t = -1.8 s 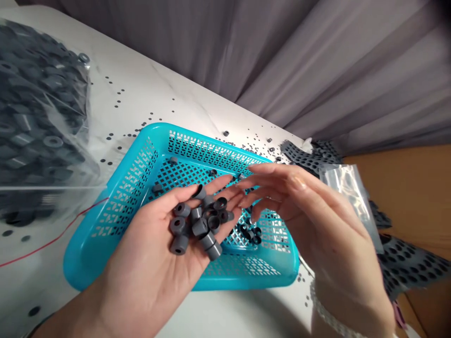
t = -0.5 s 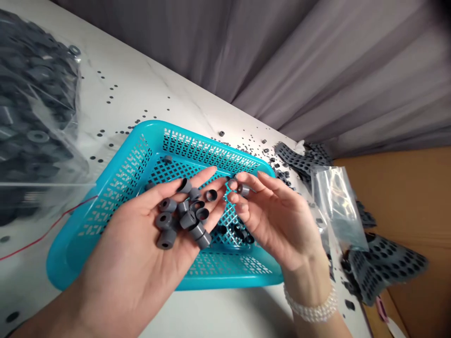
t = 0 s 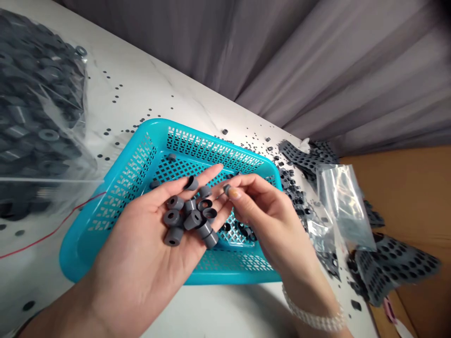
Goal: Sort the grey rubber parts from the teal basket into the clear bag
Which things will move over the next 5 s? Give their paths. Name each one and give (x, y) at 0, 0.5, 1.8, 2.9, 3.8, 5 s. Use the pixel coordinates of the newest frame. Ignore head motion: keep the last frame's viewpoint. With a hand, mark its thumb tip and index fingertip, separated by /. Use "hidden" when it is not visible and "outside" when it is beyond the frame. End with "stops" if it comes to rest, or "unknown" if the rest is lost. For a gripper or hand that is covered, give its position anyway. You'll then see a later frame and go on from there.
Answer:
handful of grey rubber parts: (191, 215) (179, 202) (180, 204) (185, 208) (190, 209) (203, 219)
left hand: (185, 179)/(202, 165) (170, 171)/(190, 152) (176, 175)/(196, 156) (190, 174)/(202, 160) (202, 186)/(209, 158) (200, 172)/(214, 160)
right hand: (229, 190)/(226, 191) (202, 216)/(210, 212) (226, 191)/(231, 212) (207, 205)/(207, 209) (247, 192)/(245, 208) (215, 196)/(214, 205)

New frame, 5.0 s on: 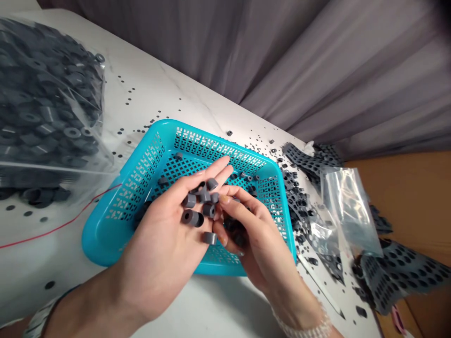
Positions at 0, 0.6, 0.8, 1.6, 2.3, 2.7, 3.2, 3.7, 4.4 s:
handful of grey rubber parts: (209, 212) (195, 202) (193, 201) (206, 203) (209, 202) (213, 210) (217, 211) (215, 205) (215, 213)
left hand: (207, 168)/(220, 158) (183, 167)/(194, 156) (182, 166)/(189, 155) (191, 167)/(210, 155) (195, 166)/(212, 158) (205, 179)/(221, 158) (204, 179)/(215, 157) (201, 169)/(211, 156) (200, 168)/(223, 160)
right hand: (221, 191)/(219, 199) (222, 197)/(217, 190) (216, 203)/(220, 192) (201, 205)/(215, 184) (226, 187)/(224, 194) (229, 183)/(221, 196) (233, 185)/(222, 193) (206, 205)/(216, 190) (217, 198)/(220, 191)

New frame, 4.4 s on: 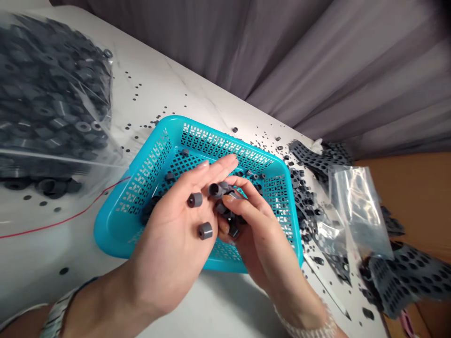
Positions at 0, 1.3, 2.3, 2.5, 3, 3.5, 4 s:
handful of grey rubber parts: (221, 207) (235, 214) (236, 210) (245, 220) (270, 225) (277, 220) (270, 227)
single grey rubber cap: hidden hidden (224, 201) (211, 191) (217, 196) (212, 189) (217, 194)
left hand: (207, 163)/(229, 156) (237, 175)/(289, 149) (232, 198)/(233, 199) (215, 187)/(212, 187) (215, 185)/(219, 181) (211, 180)/(213, 181) (213, 186)/(218, 184)
right hand: (223, 193)/(226, 187) (245, 185)/(238, 194) (248, 180)/(240, 183) (242, 174)/(233, 182) (235, 197)/(225, 165) (240, 188)/(238, 213) (219, 205)/(238, 233)

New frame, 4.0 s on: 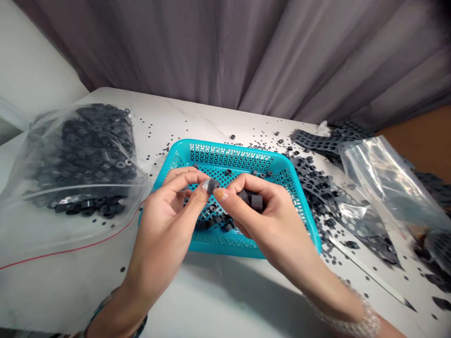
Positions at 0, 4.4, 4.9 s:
handful of grey rubber parts: hidden (217, 223) (230, 195)
right hand: (210, 191)/(231, 210) (231, 242)/(214, 204) (234, 198)/(220, 198)

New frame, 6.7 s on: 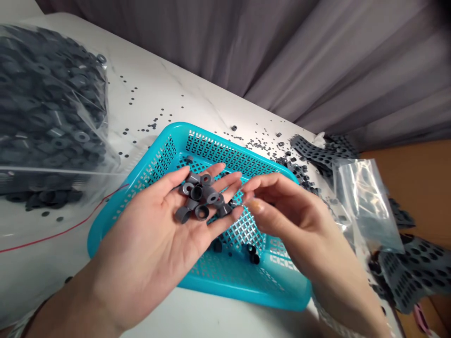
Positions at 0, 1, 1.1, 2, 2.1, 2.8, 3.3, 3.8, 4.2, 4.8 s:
handful of grey rubber parts: (202, 198) (203, 193) (203, 193) (200, 190) (198, 189) (206, 197) (213, 203) (212, 198) stops
left hand: (188, 171)/(213, 164) (187, 172)/(206, 166) (189, 172)/(208, 164) (186, 170)/(207, 163) (184, 171)/(207, 163) (197, 173)/(219, 160) (207, 176)/(226, 163) (222, 193)/(223, 168) (202, 177)/(221, 160) (214, 196)/(218, 157)
right hand: (249, 197)/(245, 195) (266, 191)/(280, 225) (235, 218)/(253, 235) (249, 215)/(274, 266) (252, 207)/(275, 244) (234, 219)/(232, 225) (223, 219)/(223, 224) (240, 208)/(238, 216) (239, 199)/(237, 203) (257, 196)/(265, 212)

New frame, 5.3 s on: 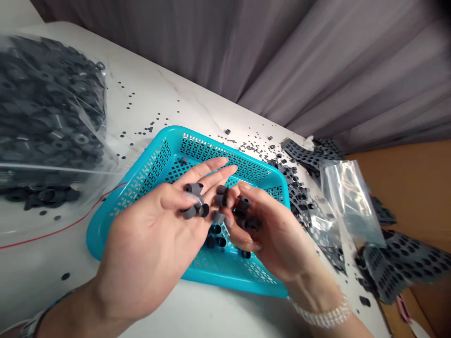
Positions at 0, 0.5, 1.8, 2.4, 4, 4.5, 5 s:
handful of grey rubber parts: (218, 206) (205, 199) (198, 196) (192, 200) (192, 204) (174, 231) hidden
left hand: (194, 187)/(215, 157) (171, 165)/(195, 151) (169, 160)/(199, 137) (171, 160)/(203, 142) (134, 152)/(214, 139) unknown
right hand: (238, 180)/(232, 205) (232, 176)/(223, 198) (241, 166)/(233, 178) (184, 199)/(182, 197) (215, 182)/(207, 185) (198, 192)/(178, 190) unknown

